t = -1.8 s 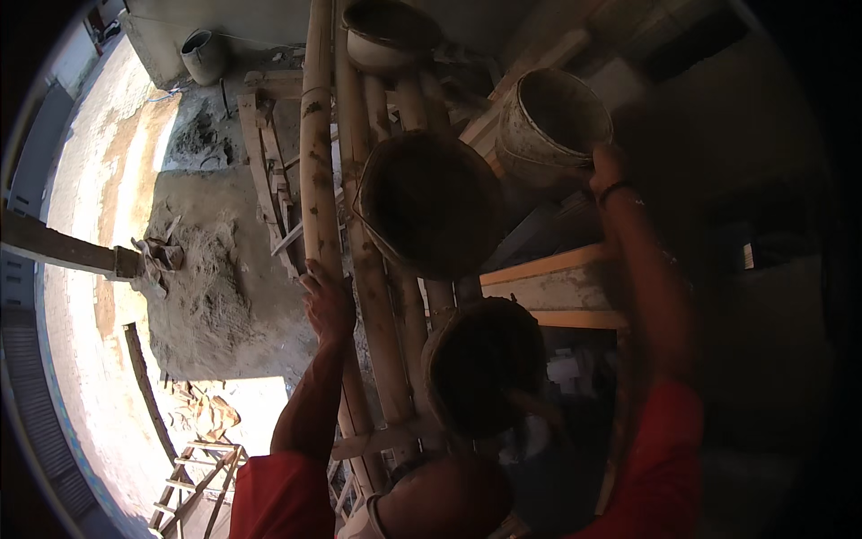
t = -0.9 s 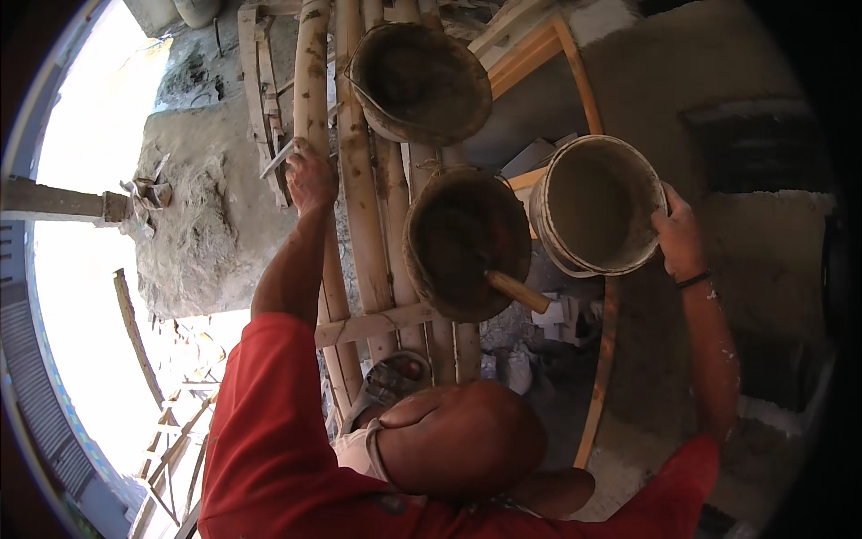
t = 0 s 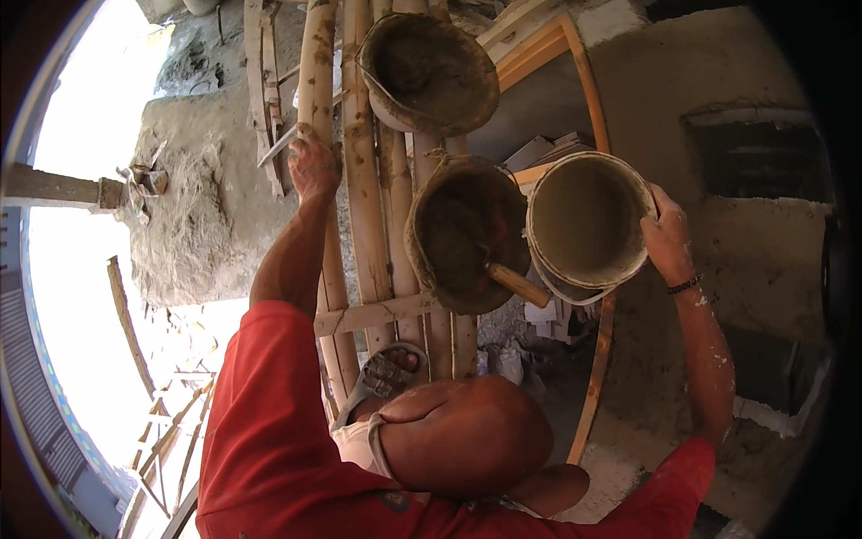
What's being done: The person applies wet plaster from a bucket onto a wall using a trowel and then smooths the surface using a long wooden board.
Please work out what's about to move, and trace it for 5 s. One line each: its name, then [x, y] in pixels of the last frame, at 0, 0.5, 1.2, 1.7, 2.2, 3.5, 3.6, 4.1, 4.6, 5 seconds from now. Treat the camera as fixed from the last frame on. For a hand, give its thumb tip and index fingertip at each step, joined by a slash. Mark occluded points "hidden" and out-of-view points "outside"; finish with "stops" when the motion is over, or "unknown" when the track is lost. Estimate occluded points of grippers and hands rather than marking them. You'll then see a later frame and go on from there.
white plastic bucket: [589, 222] [587, 233] [593, 227] [598, 102] outside outside stops
dark plaster bucket with wire handle: [467, 234] [467, 234] [467, 234] [467, 234] [467, 234] [467, 234] [467, 234] [467, 235] [462, 234] [451, 229]
trowel with wooden handle: [490, 268] [490, 268] [490, 268] [490, 268] [490, 268] [487, 259] [482, 265] [490, 229] [504, 264] [483, 231]
right hand: [652, 216]/[642, 182] [651, 223]/[641, 189] [652, 219]/[643, 186] [661, 133]/[653, 116] outside/[528, 1] [494, 281]/[492, 272] [492, 285]/[490, 280] [506, 235]/[505, 233] [515, 298]/[513, 288] [487, 260]/[491, 260]

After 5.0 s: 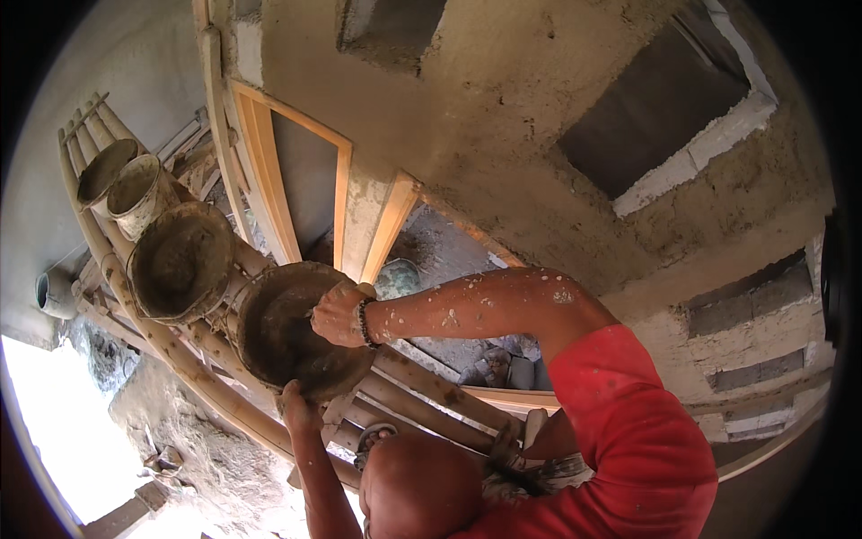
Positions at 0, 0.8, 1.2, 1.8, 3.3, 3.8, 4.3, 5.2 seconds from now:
trowel with wooden handle: [308, 318] [313, 346] [301, 317] [321, 336] [311, 325] [323, 323] [332, 330] [311, 347]
right hand: [334, 330]/[340, 325] [348, 351]/[348, 346] [320, 308]/[326, 303] [355, 338]/[355, 333] [333, 345]/[334, 338] [348, 329]/[352, 328] [353, 339]/[355, 337] [347, 356]/[351, 351]

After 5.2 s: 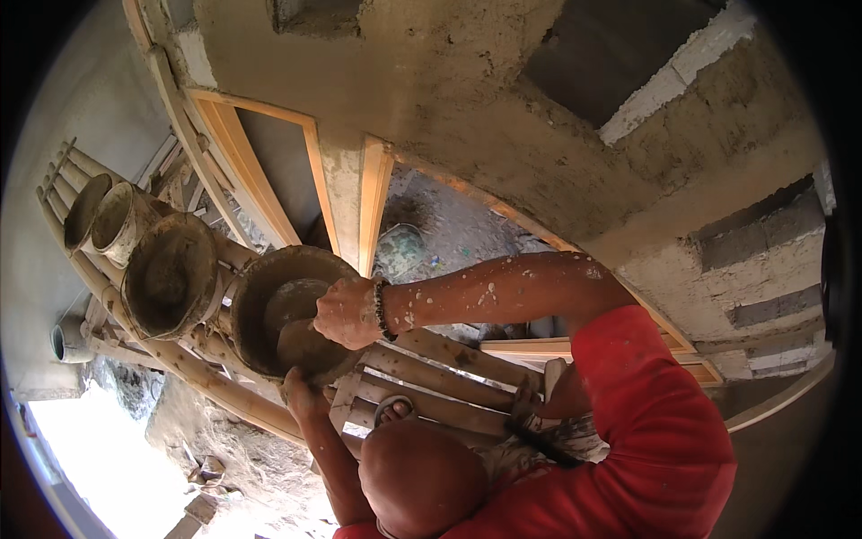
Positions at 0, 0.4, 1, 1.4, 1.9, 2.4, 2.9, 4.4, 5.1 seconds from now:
dark plaster bucket with wire handle: [299, 314] [297, 316] [296, 316] [293, 316] [297, 316] [299, 314] [299, 316] [327, 304] [390, 306]
trowel with wooden handle: [307, 331] [297, 300] [312, 306] [310, 312] [291, 284] [314, 322] [299, 293] [337, 322] [401, 291]
left hand: [297, 369]/[305, 359] [288, 369]/[294, 358] [285, 371]/[294, 361] [283, 370]/[291, 360] [286, 370]/[293, 359] [293, 368]/[298, 358] [296, 366]/[299, 357] [318, 352]/[313, 336] [372, 350]/[362, 336]
right hand: [344, 335]/[347, 329] [317, 306]/[325, 305] [331, 327]/[339, 323] [331, 326]/[335, 319] [316, 303]/[324, 301] [339, 325]/[344, 320] [329, 322]/[328, 312] [364, 315]/[367, 311] [443, 301]/[445, 295]

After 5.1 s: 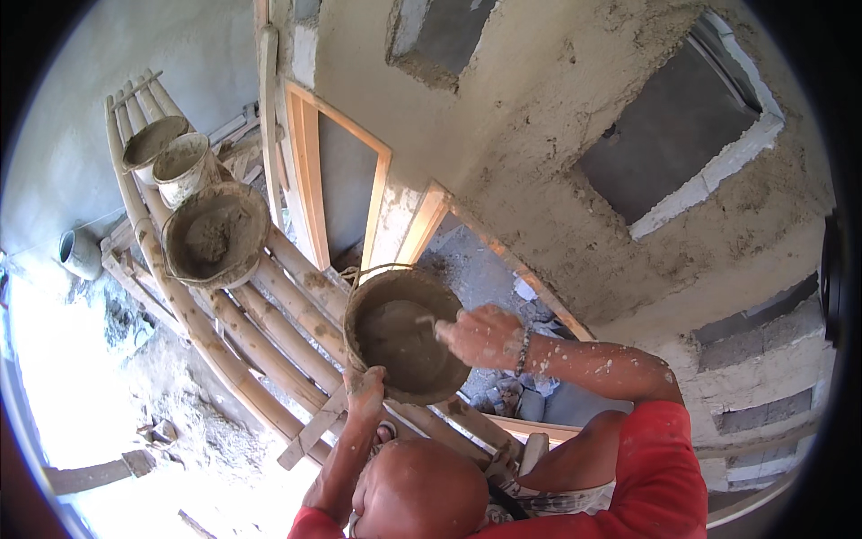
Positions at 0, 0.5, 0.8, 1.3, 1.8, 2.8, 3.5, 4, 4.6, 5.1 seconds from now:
trowel with wooden handle: [426, 322] [414, 353] [432, 307] [421, 346] [423, 345] [434, 301] [440, 307] [426, 360] [449, 344] [438, 347]
left hand: [380, 368]/[374, 354] [376, 367]/[381, 372] [382, 359]/[384, 364] [381, 356]/[381, 360] [380, 357]/[382, 361] [383, 366]/[369, 338] [379, 363]/[367, 342] [380, 362]/[371, 336] [392, 362]/[374, 325] [378, 362]/[365, 331]
right hand: [460, 341]/[462, 338] [435, 360]/[439, 355] [449, 330]/[451, 323] [442, 358]/[443, 352] [440, 357]/[442, 353] [454, 323]/[455, 316] [461, 330]/[456, 316] [455, 364]/[445, 352] [468, 352]/[465, 343] [458, 359]/[455, 341]

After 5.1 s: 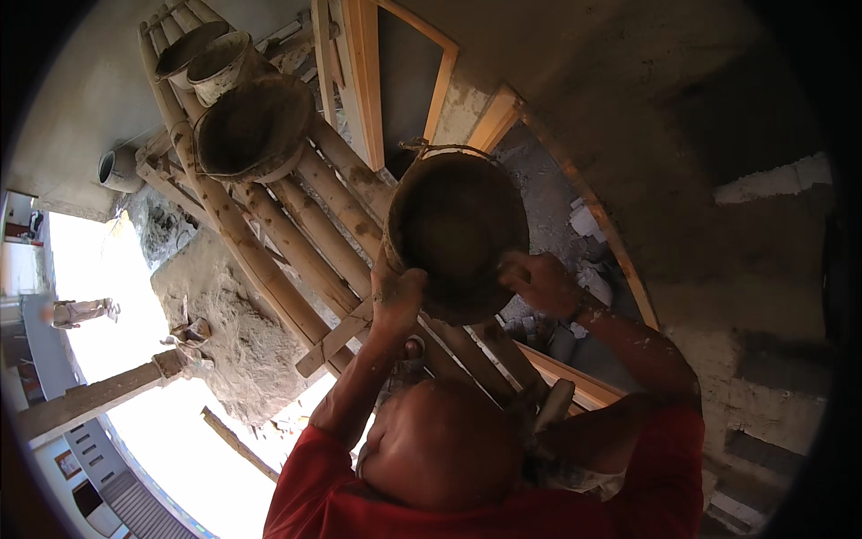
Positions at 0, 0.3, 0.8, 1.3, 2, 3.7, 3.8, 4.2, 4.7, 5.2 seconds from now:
dark plaster bucket with wire handle: [455, 237] [434, 240] [422, 242] [453, 238] [463, 239] [466, 242] [465, 243] [459, 250] [495, 233] [483, 220]
trowel with wooden handle: [488, 265] [495, 257] [612, 168] [533, 228] [513, 258] [557, 252] [560, 250] [708, 103] [528, 242] [555, 222]
left hand: [418, 271]/[409, 235] [402, 277]/[396, 244] [386, 284]/[381, 248] [415, 274]/[407, 227] [425, 278]/[417, 235] [424, 276]/[416, 231] [422, 277]/[414, 231] [416, 284]/[411, 234] [451, 263]/[449, 210] [433, 253]/[419, 204]
right hand: [507, 283]/[506, 262] [526, 287]/[525, 258] [627, 188]/[623, 170] [573, 258]/[567, 232] [544, 290]/[545, 259] [620, 286]/[620, 249] [628, 285]/[626, 249] [730, 144]/[733, 124] [556, 273]/[553, 255] [606, 260]/[604, 219]

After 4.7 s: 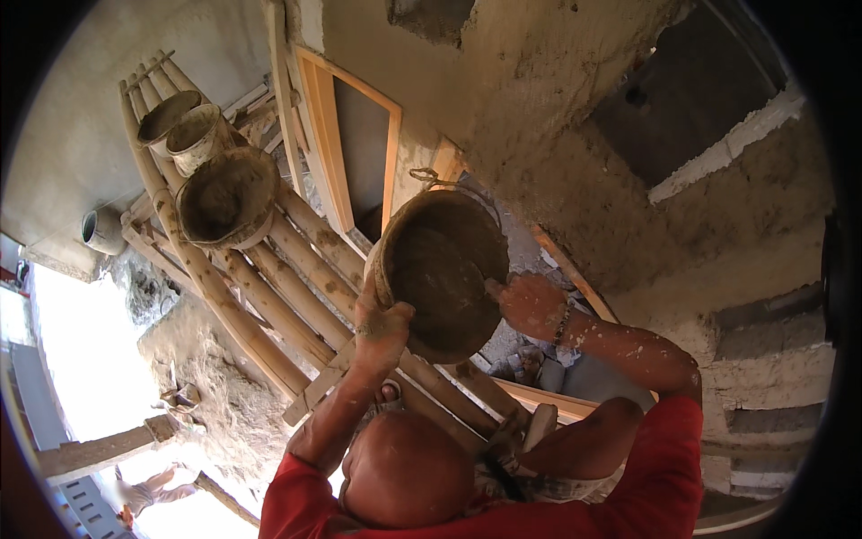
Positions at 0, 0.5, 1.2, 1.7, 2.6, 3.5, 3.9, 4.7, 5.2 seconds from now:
dark plaster bucket with wire handle: [439, 275] [429, 265] [412, 262] [461, 258] [439, 210] [543, 274] [521, 284] [482, 236] [479, 239]
trowel with wooden handle: [477, 279] [485, 256] [616, 116] [496, 261] [580, 196] [678, 203] hidden hidden [508, 273]
left hand: [403, 306]/[396, 261] [388, 300]/[372, 259] [373, 299]/[361, 252] [415, 286]/[409, 224] [365, 244]/[359, 180] [516, 249]/[495, 190] [499, 255]/[481, 209] [429, 266]/[418, 198] [428, 264]/[414, 202]
right hand: [507, 303]/[502, 288] [538, 281]/[531, 245] [674, 160]/[663, 118] [530, 291]/[524, 276] [677, 245]/[670, 180] [689, 221]/[675, 198] [647, 274]/[640, 249] [576, 225]/[569, 215] [542, 251]/[523, 261]

